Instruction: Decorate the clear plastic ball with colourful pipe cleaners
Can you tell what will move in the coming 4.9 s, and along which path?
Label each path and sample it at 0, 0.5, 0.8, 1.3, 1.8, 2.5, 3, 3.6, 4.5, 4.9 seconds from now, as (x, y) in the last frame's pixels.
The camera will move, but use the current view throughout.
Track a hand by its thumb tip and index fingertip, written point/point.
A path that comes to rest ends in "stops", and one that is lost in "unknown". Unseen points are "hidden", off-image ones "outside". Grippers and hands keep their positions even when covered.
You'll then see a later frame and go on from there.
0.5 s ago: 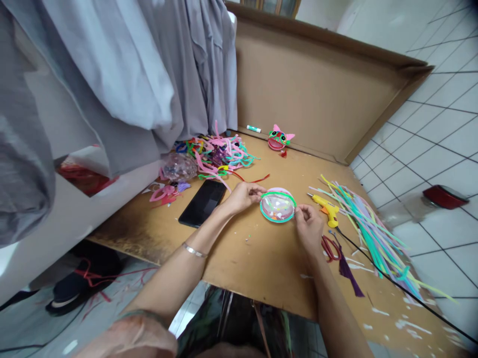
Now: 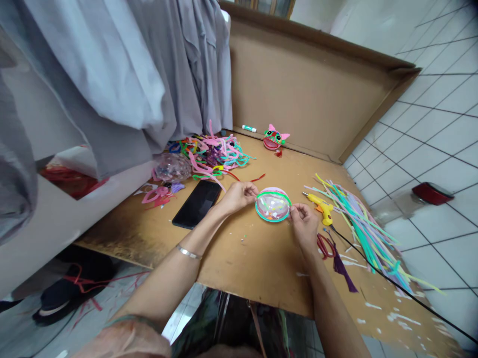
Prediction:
left hand: (258, 200)/(257, 197) (259, 199)/(257, 200) (259, 198)/(258, 200) (255, 199)/(256, 200) (258, 199)/(260, 195) (259, 197)/(272, 196) stops
right hand: (292, 207)/(291, 209) (293, 208)/(291, 210) (293, 208)/(290, 211) (295, 208)/(294, 212) (292, 209)/(292, 212) (294, 210)/(291, 200) (294, 216)/(281, 200) (295, 216)/(283, 198) (294, 212)/(285, 197) (294, 210)/(287, 197)

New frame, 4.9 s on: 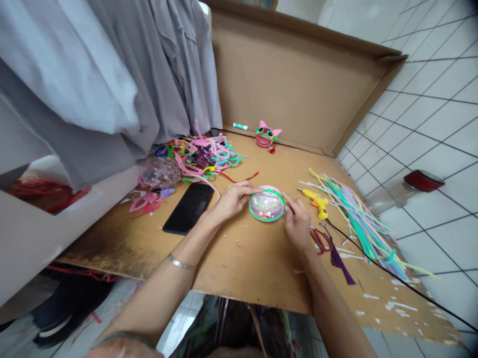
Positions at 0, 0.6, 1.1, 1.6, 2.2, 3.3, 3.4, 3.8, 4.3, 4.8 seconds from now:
right hand: (288, 207)/(281, 194) (287, 206)/(282, 202) (287, 207)/(282, 205) (286, 208)/(282, 205) (289, 209)/(283, 209) stops

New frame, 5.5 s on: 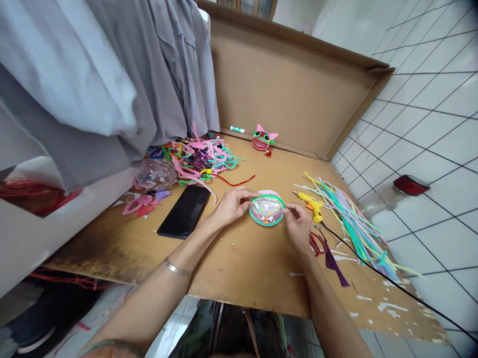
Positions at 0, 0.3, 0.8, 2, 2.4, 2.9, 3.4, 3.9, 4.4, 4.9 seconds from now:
left hand: (251, 202)/(261, 196) (251, 202)/(260, 197) (250, 201)/(253, 201) (248, 203)/(251, 205) stops

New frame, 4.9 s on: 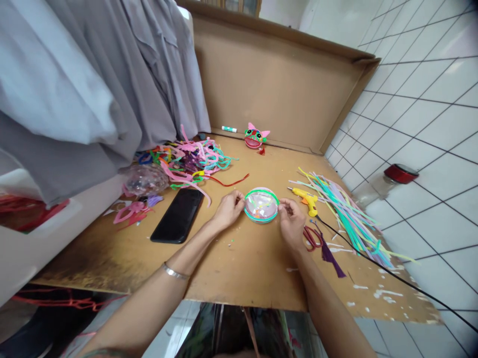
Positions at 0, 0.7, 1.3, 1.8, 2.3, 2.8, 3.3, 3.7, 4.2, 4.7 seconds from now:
green pipe cleaner: (262, 191) (260, 194) (261, 193) (260, 193) (260, 194) (259, 194) (259, 195) (258, 194) (259, 196) (259, 203)
left hand: (242, 201)/(243, 204) (241, 204)/(241, 205) (241, 206)/(242, 207) (243, 199)/(242, 207) (244, 199)/(242, 206) (245, 201)/(244, 200) (240, 201)/(242, 202) (240, 202)/(244, 202) (244, 194)/(247, 190) (250, 196)/(249, 198)
right hand: (281, 206)/(278, 202) (281, 215)/(267, 199) (282, 214)/(267, 198) (280, 214)/(266, 198) (280, 214)/(265, 199) (280, 214)/(266, 199) (280, 214)/(267, 197) (281, 214)/(266, 199) (279, 214)/(263, 200) (275, 215)/(260, 201)

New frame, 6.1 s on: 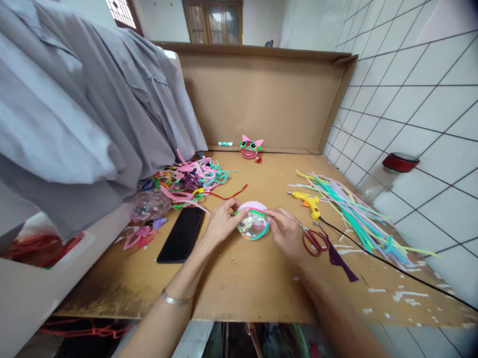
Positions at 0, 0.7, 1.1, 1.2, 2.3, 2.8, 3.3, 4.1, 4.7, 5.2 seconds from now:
clear plastic ball with pink and green trim: (253, 221) (252, 220) (253, 220) (253, 220) (257, 215) stops
green pipe cleaner: (258, 212) (257, 212) (257, 212) (257, 211) (257, 201) stops
left hand: (248, 210)/(241, 213) (246, 210)/(240, 212) (247, 209)/(240, 211) (247, 208)/(240, 212) (242, 211)/(250, 212) (243, 212)/(252, 205) (245, 216)/(251, 205) (245, 215)/(249, 209) (241, 215)/(246, 214) (241, 214)/(244, 211)
right hand: (271, 218)/(261, 214) (273, 216)/(264, 211) (272, 219)/(261, 218) (273, 218)/(261, 218) (278, 214)/(272, 214) (275, 213)/(272, 210) (275, 211)/(275, 208) (262, 220)/(273, 201) (255, 223)/(270, 204) (256, 223)/(271, 206)

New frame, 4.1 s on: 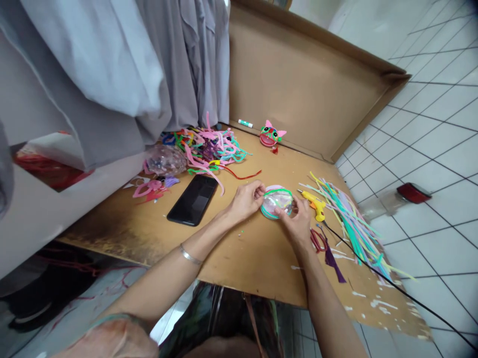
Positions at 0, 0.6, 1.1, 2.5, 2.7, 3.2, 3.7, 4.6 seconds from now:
left hand: (261, 199)/(266, 195) (255, 198)/(260, 198) (257, 197)/(260, 195) (262, 197)/(266, 196) (261, 196)/(266, 196) (259, 197)/(264, 195) (260, 198)/(265, 196) (266, 190)/(258, 200)

